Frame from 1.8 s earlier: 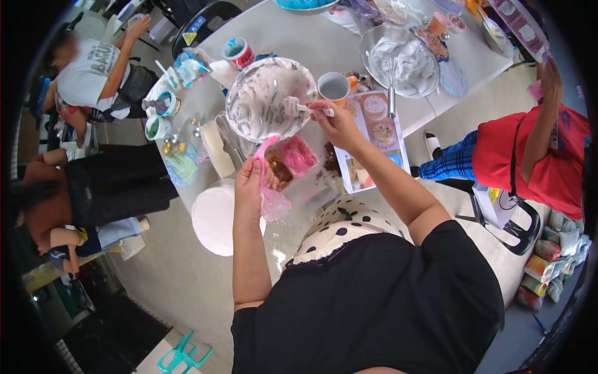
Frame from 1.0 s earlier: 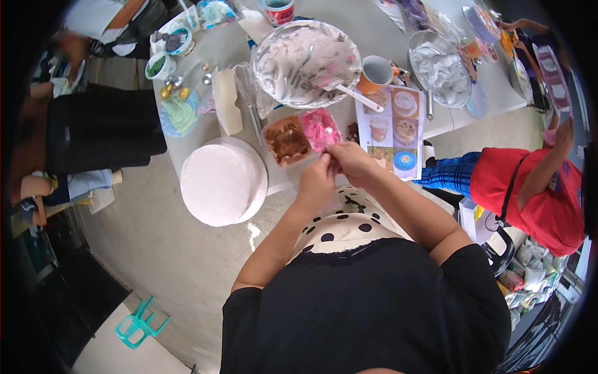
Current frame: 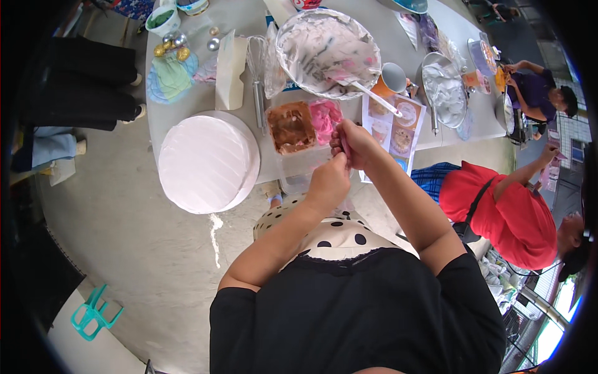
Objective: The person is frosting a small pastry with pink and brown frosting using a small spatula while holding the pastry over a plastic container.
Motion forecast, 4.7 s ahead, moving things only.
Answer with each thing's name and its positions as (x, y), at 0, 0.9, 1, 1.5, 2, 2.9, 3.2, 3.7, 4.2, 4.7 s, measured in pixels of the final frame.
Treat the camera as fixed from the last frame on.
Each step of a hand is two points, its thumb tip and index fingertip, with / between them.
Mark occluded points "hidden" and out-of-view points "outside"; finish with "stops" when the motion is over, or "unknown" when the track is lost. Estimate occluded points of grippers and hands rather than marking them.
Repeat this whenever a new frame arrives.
pink piping bag: (347, 152) (348, 153) (349, 152) (348, 151) (350, 151) (317, 182) (311, 187) (303, 177) (295, 175) (285, 172)
left hand: (348, 163)/(344, 163) (351, 165)/(346, 167) (352, 166)/(345, 167) (352, 165)/(347, 167) (355, 170)/(352, 172) (320, 195)/(317, 191) (316, 196)/(309, 194) (306, 192)/(297, 187) (299, 188)/(287, 177) (278, 177)/(276, 173)
right hand: (336, 126)/(338, 134) (336, 125)/(346, 134) (337, 124)/(346, 134) (335, 123)/(343, 132) (335, 121)/(342, 126) (350, 143)/(345, 120) (346, 148)/(339, 125) (344, 146)/(335, 125) (361, 163)/(350, 141) (355, 164)/(350, 146)

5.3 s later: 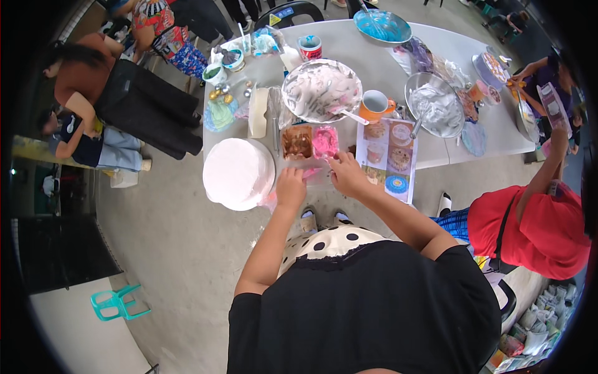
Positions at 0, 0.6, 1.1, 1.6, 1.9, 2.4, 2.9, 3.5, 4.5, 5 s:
pink piping bag: (305, 175) (293, 195) stops
clear piping bag with white frosting: (285, 114) (285, 114) (280, 107) (275, 98) (271, 90) (280, 68) (304, 41) (315, 39) (349, 45) (347, 47)
left hand: (304, 181)/(302, 172) (285, 135)/(281, 131) (291, 125)/(282, 127) (267, 94)/(264, 97) (258, 78)/(256, 81) (266, 47)/(266, 45) (310, 37)/(313, 40) (325, 47)/(324, 36) (347, 47)/(349, 43) (349, 51)/(348, 53)
right hand: (336, 173)/(331, 160) (346, 170)/(344, 158) (353, 169)/(352, 156) (338, 163)/(337, 150) (320, 146)/(319, 130) (292, 61)/(293, 56) (322, 62)/(322, 47) (305, 69)/(302, 52) (337, 83)/(333, 78) (337, 75)/(334, 72)

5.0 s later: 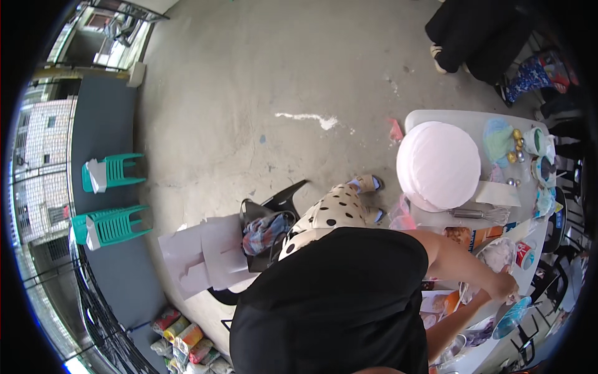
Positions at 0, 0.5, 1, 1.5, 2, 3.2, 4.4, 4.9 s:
clear piping bag with white frosting: (511, 295) (493, 288) (470, 279) (468, 282) (467, 284) (464, 296) hidden (462, 271)
left hand: (507, 300)/(507, 296) (482, 299)/(487, 299) (457, 293)/(462, 292) (454, 299)/(458, 298) (452, 302)/(456, 300) (441, 314)/(447, 313) (474, 257)/(477, 253) (449, 282)/(455, 279)
right hand: (495, 279)/(498, 275) (492, 293)/(494, 276) (472, 270)/(474, 271) (473, 271)/(472, 274) (473, 272)/(472, 277) (479, 285)/(473, 294) (460, 177)/(456, 176) (486, 251)/(484, 254)

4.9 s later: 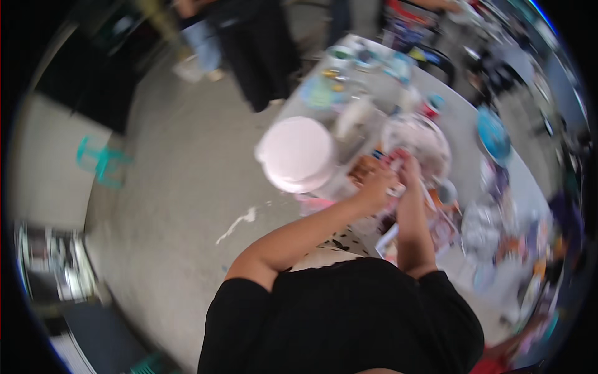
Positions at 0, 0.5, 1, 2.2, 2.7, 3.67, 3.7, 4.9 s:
clear piping bag with white frosting: (397, 180) (399, 179) (407, 179) (430, 157) (428, 139) (433, 146) (432, 146) (428, 149)
left hand: (394, 196)/(395, 189) (392, 207)/(397, 199) (399, 204)/(401, 198) (436, 159)/(434, 155) (440, 143)/(429, 153) (444, 139)/(435, 148) stops
right hand: (398, 150)/(398, 153) (409, 160)/(407, 167) (417, 162)/(419, 170) (417, 160)/(419, 157) (415, 151)/(417, 149) (418, 153)/(424, 151) (418, 153)/(425, 152) (412, 161)/(413, 160)

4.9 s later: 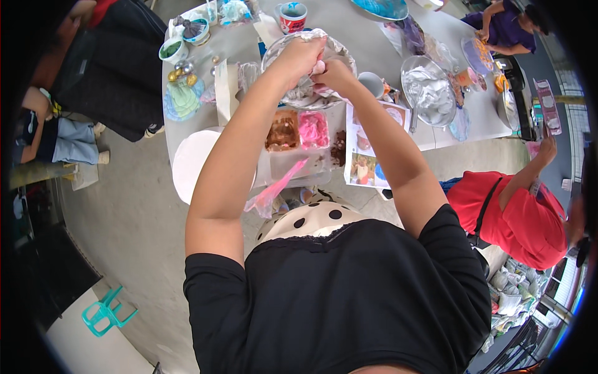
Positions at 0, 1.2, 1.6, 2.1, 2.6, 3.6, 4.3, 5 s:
clear piping bag with white frosting: (318, 58) (315, 58) (313, 66) (315, 72) (321, 70) (297, 84) (318, 133) (345, 131)
left hand: (325, 39)/(321, 54) (319, 28)/(318, 44) (315, 41)/(315, 55) (318, 49)/(317, 61) (326, 50)/(325, 64) (304, 87)/(299, 85) (296, 179)/(290, 163) (296, 164)/(295, 160)
right hand: (311, 79)/(311, 76) (309, 79)/(311, 74) (308, 85)/(314, 84) (309, 86)/(314, 87) (309, 83)/(312, 78) (308, 78)/(305, 71) (341, 85)/(338, 79) (364, 89)/(360, 80)

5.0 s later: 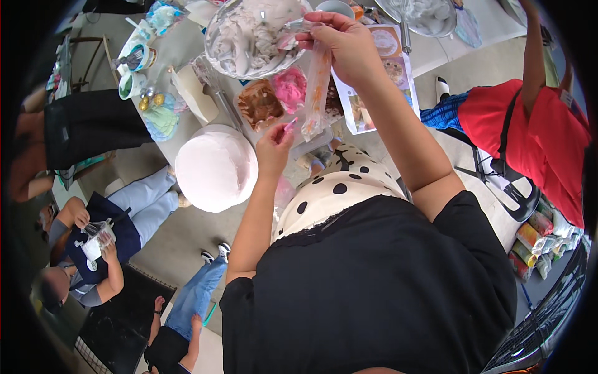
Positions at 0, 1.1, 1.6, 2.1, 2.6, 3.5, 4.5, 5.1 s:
clear piping bag with white frosting: (317, 84) (321, 121) (313, 125) (302, 99) (306, 88) (309, 80) (313, 80) (312, 86)
left hand: (291, 132)/(289, 128) (281, 125)/(286, 120) (294, 125)/(287, 117) (298, 128)/(296, 116) (258, 88)/(258, 79) (284, 73)/(287, 69) (259, 69)/(258, 55) (267, 68)/(270, 50)
right hand: (315, 27)/(308, 19) (302, 68)/(297, 61) (301, 71)/(296, 65) (288, 47)/(287, 42) (279, 41)/(271, 35) (286, 38)/(281, 38) (282, 38)/(280, 36) (276, 46)/(273, 46)

